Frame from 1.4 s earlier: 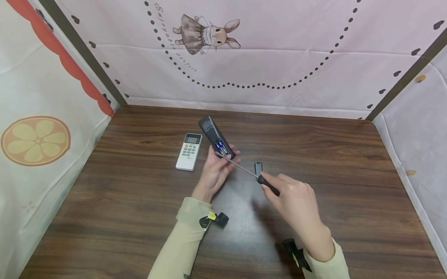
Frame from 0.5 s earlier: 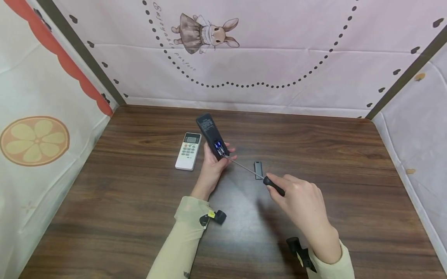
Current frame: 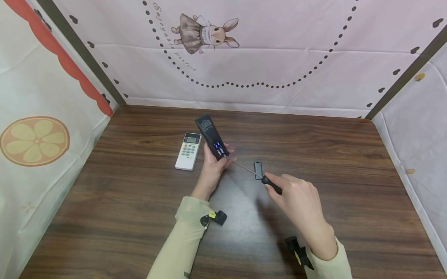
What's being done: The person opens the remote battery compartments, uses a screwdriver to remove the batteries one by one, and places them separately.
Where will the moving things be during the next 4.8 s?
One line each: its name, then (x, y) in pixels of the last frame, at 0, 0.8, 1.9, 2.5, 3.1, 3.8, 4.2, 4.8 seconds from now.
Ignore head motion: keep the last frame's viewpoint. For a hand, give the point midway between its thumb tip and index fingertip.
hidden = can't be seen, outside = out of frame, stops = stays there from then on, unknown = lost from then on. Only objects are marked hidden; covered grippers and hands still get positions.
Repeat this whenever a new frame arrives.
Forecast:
black remote control: (212, 138) (213, 138) (212, 137) (210, 137) (210, 137) (210, 137) (221, 138) (226, 138)
black and yellow screwdriver: (261, 177) (262, 178) (259, 179) (258, 177) (258, 177) (257, 178) (276, 169) (279, 169)
right hand: (258, 180) (259, 180) (254, 181) (255, 180) (254, 179) (255, 179) (274, 172) (276, 171)

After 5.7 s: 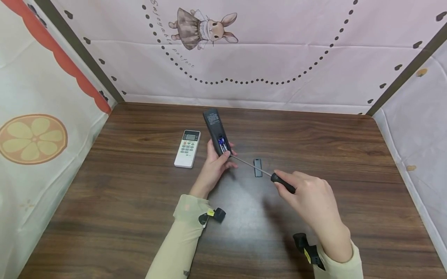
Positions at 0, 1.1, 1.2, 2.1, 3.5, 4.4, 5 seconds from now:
black remote control: (217, 134) (209, 134) (209, 134) (207, 134) (227, 143) (229, 147) (228, 148)
black and yellow screwdriver: (270, 175) (260, 173) (260, 173) (259, 174) (273, 168) (275, 171) (275, 171)
blue and silver battery: (223, 144) (214, 143) (214, 143) (211, 142) (224, 154) (224, 160) (224, 161)
blue and silver battery: (221, 145) (212, 144) (211, 144) (209, 144) (221, 154) (222, 160) (221, 161)
left hand: (216, 143) (207, 140) (207, 140) (203, 138) (215, 144) (221, 150) (221, 151)
right hand: (268, 177) (256, 177) (256, 177) (255, 178) (270, 173) stops

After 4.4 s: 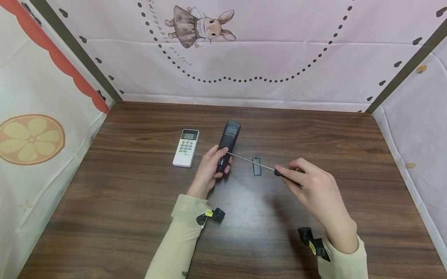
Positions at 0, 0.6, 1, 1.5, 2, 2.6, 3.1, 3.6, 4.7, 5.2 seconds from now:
black remote control: (227, 146) (226, 147) (225, 146) (218, 140) (217, 137) (220, 139) (222, 138) (224, 139) (227, 140) (228, 142)
black and yellow screwdriver: (274, 170) (274, 170) (274, 170) (271, 166) (266, 177) (268, 178) (272, 177) (273, 178) (278, 180) (279, 181)
blue and silver battery: (223, 160) (222, 160) (222, 158) (220, 151) (221, 148) (222, 151) (224, 149) (225, 152) (228, 152) (229, 156)
blue and silver battery: (220, 160) (220, 160) (219, 158) (217, 151) (217, 146) (219, 152) (219, 149) (221, 152) (224, 152) (225, 156)
left hand: (219, 149) (219, 150) (217, 148) (209, 141) (211, 142) (213, 143) (218, 149) (218, 153) (215, 145) (224, 155)
right hand: (271, 174) (271, 174) (271, 173) (269, 170) (262, 177) (264, 178) (267, 176) (269, 178) (275, 180) (276, 182)

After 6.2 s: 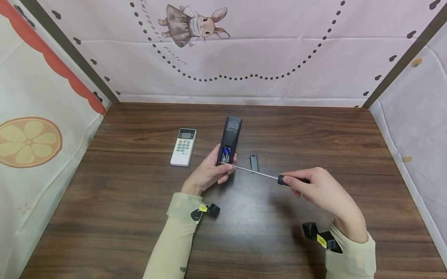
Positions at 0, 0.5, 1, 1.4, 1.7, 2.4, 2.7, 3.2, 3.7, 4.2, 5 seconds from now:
black remote control: (229, 142) (230, 143) (232, 145) (236, 146) (236, 146) (233, 144) (234, 145) (229, 141) (225, 137) (220, 135) (216, 133)
black and yellow screwdriver: (277, 178) (278, 181) (278, 181) (280, 182) (278, 180) (281, 182) (277, 181) (275, 178) (273, 176) (270, 174) (264, 173)
blue and silver battery: (228, 155) (227, 158) (229, 160) (232, 160) (232, 159) (231, 159) (230, 159) (227, 154) (222, 150) (216, 149) (211, 146)
blue and silver battery: (224, 155) (225, 158) (225, 159) (228, 159) (228, 158) (228, 158) (227, 158) (224, 153) (220, 150) (215, 148) (210, 147)
left hand: (223, 156) (224, 159) (225, 160) (227, 160) (228, 159) (226, 160) (226, 159) (224, 155) (221, 152) (216, 149) (213, 145)
right hand: (274, 179) (276, 182) (277, 185) (277, 184) (274, 181) (278, 184) (275, 183) (272, 180) (271, 178) (267, 174) (260, 172)

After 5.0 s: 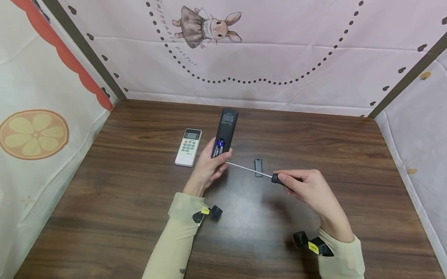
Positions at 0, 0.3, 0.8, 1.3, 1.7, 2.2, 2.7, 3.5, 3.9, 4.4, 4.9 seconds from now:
black remote control: (224, 135) (225, 137) (235, 139) (228, 140) (236, 142) (235, 152) (237, 154) (229, 152) (225, 156) (220, 159) (217, 160)
black and yellow screwdriver: (271, 177) (271, 179) (284, 178) (299, 174) (306, 166) (294, 172) (306, 177) (308, 174) (303, 177) (285, 187) (280, 184)
blue and silver battery: (221, 148) (221, 149) (227, 149) (224, 145) (229, 153) (233, 160) (242, 162) stops
blue and silver battery: (217, 148) (218, 147) (222, 148) (219, 146) (225, 156) (230, 161) (236, 165) stops
left hand: (220, 146) (220, 146) (221, 146) (216, 143) (218, 150) (220, 156) (222, 158) (212, 152) (211, 156) stops
right hand: (268, 175) (268, 175) (271, 178) (283, 172) (286, 168) (285, 167) (289, 168) (295, 170) (292, 173) (276, 182) (272, 180)

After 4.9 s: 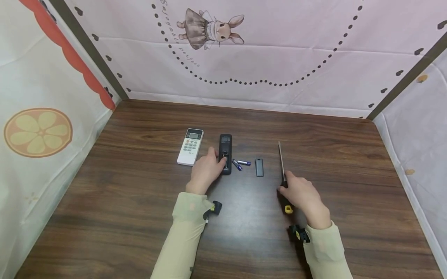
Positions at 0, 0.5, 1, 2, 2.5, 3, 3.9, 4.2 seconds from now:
black remote control: (225, 154) (224, 155) (212, 148) stops
black and yellow screwdriver: (284, 178) (282, 179) (272, 173) stops
white remote control: (190, 146) (190, 146) (190, 146) (192, 143) (238, 145) (244, 146) (248, 149) (242, 156)
left hand: (212, 157) (212, 156) (205, 146) (184, 143) (224, 144) (230, 145) (234, 149) (236, 161)
right hand: (273, 179) (272, 178) (274, 161) (250, 149) (235, 148) (235, 148) (249, 140) (239, 145)

